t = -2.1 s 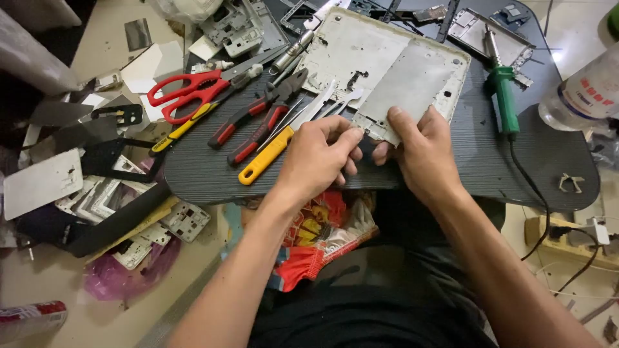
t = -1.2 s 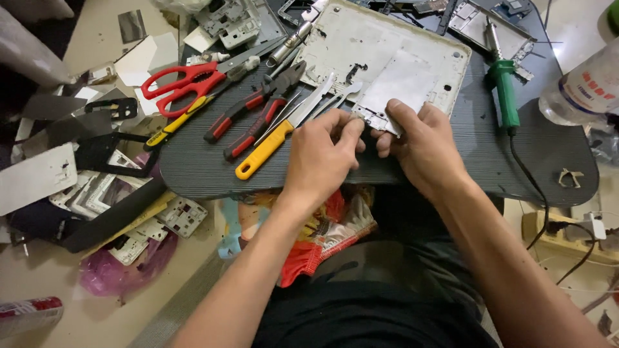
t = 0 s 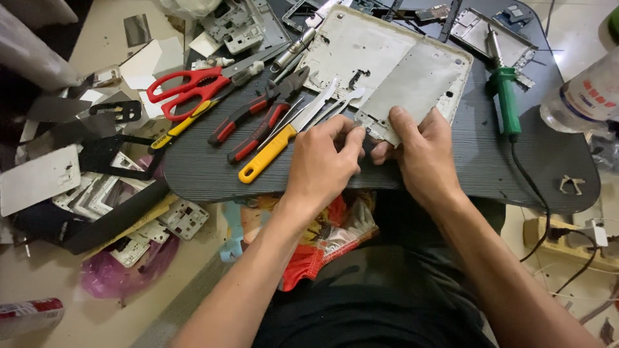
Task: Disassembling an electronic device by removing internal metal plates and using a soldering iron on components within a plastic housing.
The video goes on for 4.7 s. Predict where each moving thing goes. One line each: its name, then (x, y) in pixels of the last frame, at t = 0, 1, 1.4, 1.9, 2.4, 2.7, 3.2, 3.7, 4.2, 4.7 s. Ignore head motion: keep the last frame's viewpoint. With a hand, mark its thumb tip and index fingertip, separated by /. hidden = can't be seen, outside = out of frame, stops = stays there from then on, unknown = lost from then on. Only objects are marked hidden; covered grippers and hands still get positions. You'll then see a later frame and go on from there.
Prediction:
gray metal phone plate: (410, 92) (411, 87) (410, 88) (407, 84) (412, 84) (410, 84) (410, 83) (410, 83) (411, 85) (358, 103)
razor blade: (361, 127) (361, 126) (362, 128) (362, 130) hidden hidden hidden (362, 130) (355, 122) (348, 140)
left hand: (361, 128)/(365, 138) (360, 131)/(363, 140) (362, 133)/(362, 141) (366, 134)/(368, 153) (363, 131)/(361, 141) (363, 131)/(361, 140) (362, 131)/(360, 142) (364, 134)/(362, 148) (356, 127)/(362, 135) (345, 142)/(346, 145)
right hand: (394, 104)/(393, 106) (398, 104)/(392, 107) (396, 104)/(392, 108) (400, 103)/(394, 106) (401, 102)/(394, 106) (398, 105)/(393, 108) (401, 108)/(396, 106) (402, 104)/(396, 101) (394, 101)/(400, 97) (356, 125)/(364, 126)

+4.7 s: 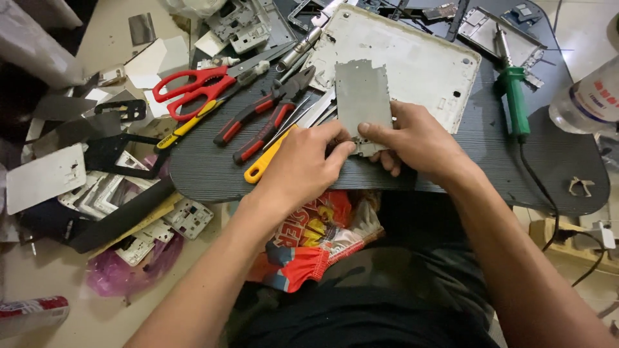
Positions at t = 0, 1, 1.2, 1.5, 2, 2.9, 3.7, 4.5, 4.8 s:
gray metal phone plate: (363, 104) (361, 104) (361, 105) (362, 104) (362, 105) (363, 104) (412, 93) stops
small silver nippers: (328, 115) (328, 115) (328, 115) (328, 115) (328, 115) (328, 115) (328, 115) (355, 101) (350, 91)
left hand: (349, 144)/(351, 147) (354, 145)/(358, 144) (353, 145)/(357, 146) (352, 146)/(355, 147) (349, 147)/(351, 153) (361, 152)/(357, 154) (311, 115)/(305, 115) (333, 122)/(330, 112) (324, 118)/(325, 113)
right hand: (360, 127)/(368, 128) (364, 124)/(370, 132) (366, 124)/(371, 131) (365, 124)/(370, 131) (363, 123)/(369, 132) (365, 121)/(370, 130) (399, 112)/(412, 112) (425, 100)/(418, 111) (420, 103)/(416, 110)

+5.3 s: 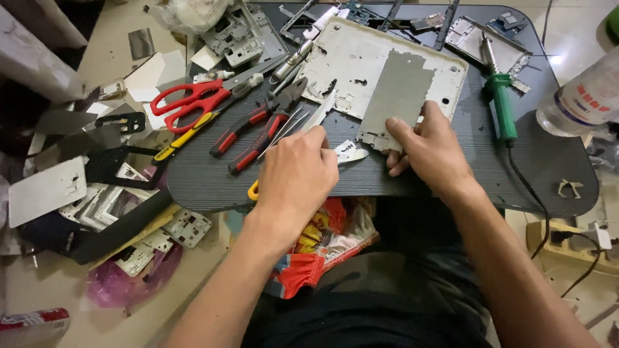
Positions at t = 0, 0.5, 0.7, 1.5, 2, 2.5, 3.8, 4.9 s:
gray metal phone plate: (395, 102) (397, 102) (396, 102) (395, 101) (397, 99) (405, 91) (403, 170) (394, 165)
small silver nippers: (346, 158) (351, 144) (364, 149) (364, 150) (359, 145) (353, 140) (346, 149) (348, 153)
left hand: (321, 151)/(321, 157) (346, 160)/(347, 154) (359, 153)/(349, 171) (355, 157)/(350, 159) (360, 161)/(357, 157) (350, 143)/(353, 164) (345, 149)/(350, 167) (342, 149)/(340, 177)
right hand: (394, 122)/(404, 117) (394, 120)/(403, 118) (393, 120)/(404, 119) (390, 120)/(402, 122) (389, 120)/(401, 121) (400, 109)/(408, 110) (398, 125)/(387, 107) (387, 125)/(378, 112)

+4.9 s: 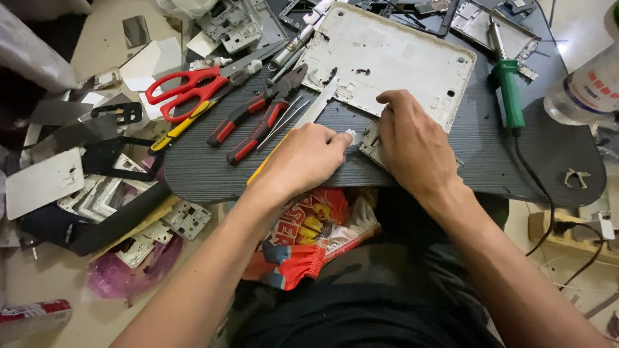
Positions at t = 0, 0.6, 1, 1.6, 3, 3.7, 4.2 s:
gray metal phone plate: (397, 155) (396, 157) (397, 157) (395, 153) (395, 154) (401, 135) (402, 146)
small silver nippers: (352, 140) (352, 141) (354, 141) hidden (359, 136) (340, 100) (338, 97)
left hand: (344, 138)/(341, 167) (345, 139)/(344, 170) (346, 139)/(346, 167) (353, 136)/(338, 149) (359, 139)/(347, 161) (350, 140)/(343, 126) (360, 130)/(359, 123)
right hand: (390, 114)/(381, 100) (392, 112)/(385, 96) (388, 113)/(384, 97) (387, 112)/(384, 94) (384, 116)/(383, 96) (412, 102)/(411, 75) (401, 110)/(393, 85)

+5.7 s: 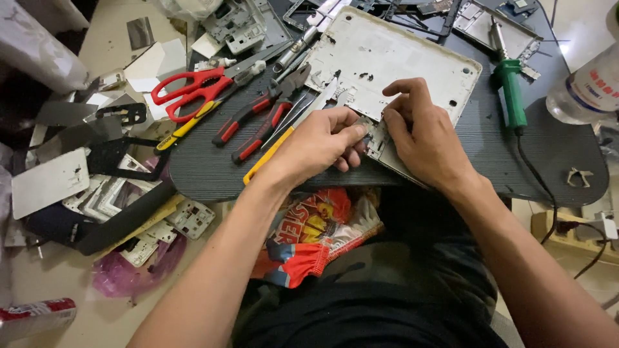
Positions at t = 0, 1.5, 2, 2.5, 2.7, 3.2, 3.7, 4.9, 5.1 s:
gray metal phone plate: (399, 153) (404, 159) (397, 141) (394, 128) (396, 122) stops
razor blade: (364, 127) (360, 137) (353, 116) (348, 109) (336, 106) (349, 112) (351, 111) stops
left hand: (361, 130)/(368, 134) (361, 141)/(360, 148) (360, 121)/(359, 120) (351, 114)/(353, 115) (337, 109)/(353, 113) (351, 118)/(358, 119) (351, 119)/(357, 122) (357, 115)/(362, 118) (357, 118)/(362, 125)
right hand: (393, 113)/(389, 91) (388, 119)/(382, 102) (375, 115)/(377, 90) (366, 150)/(389, 96) (369, 143)/(391, 89) stops

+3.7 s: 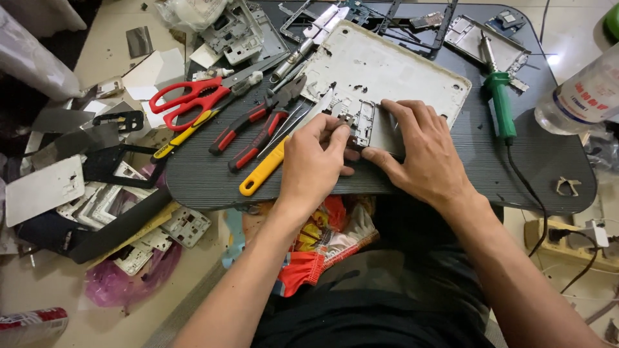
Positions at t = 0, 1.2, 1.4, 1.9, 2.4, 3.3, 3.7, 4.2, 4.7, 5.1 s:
gray metal phone plate: (390, 132) (392, 131) (391, 133) (390, 130) (391, 129) (393, 130) (392, 132) (393, 131) (391, 134) (416, 116)
right hand: (364, 152)/(384, 102) (365, 149)/(385, 104) (363, 151)/(385, 104) (363, 147)/(384, 101) (366, 146)/(385, 99) (365, 148)/(385, 100) (364, 150)/(384, 103) (366, 149)/(385, 101) (363, 152)/(382, 103) (377, 136)/(431, 80)

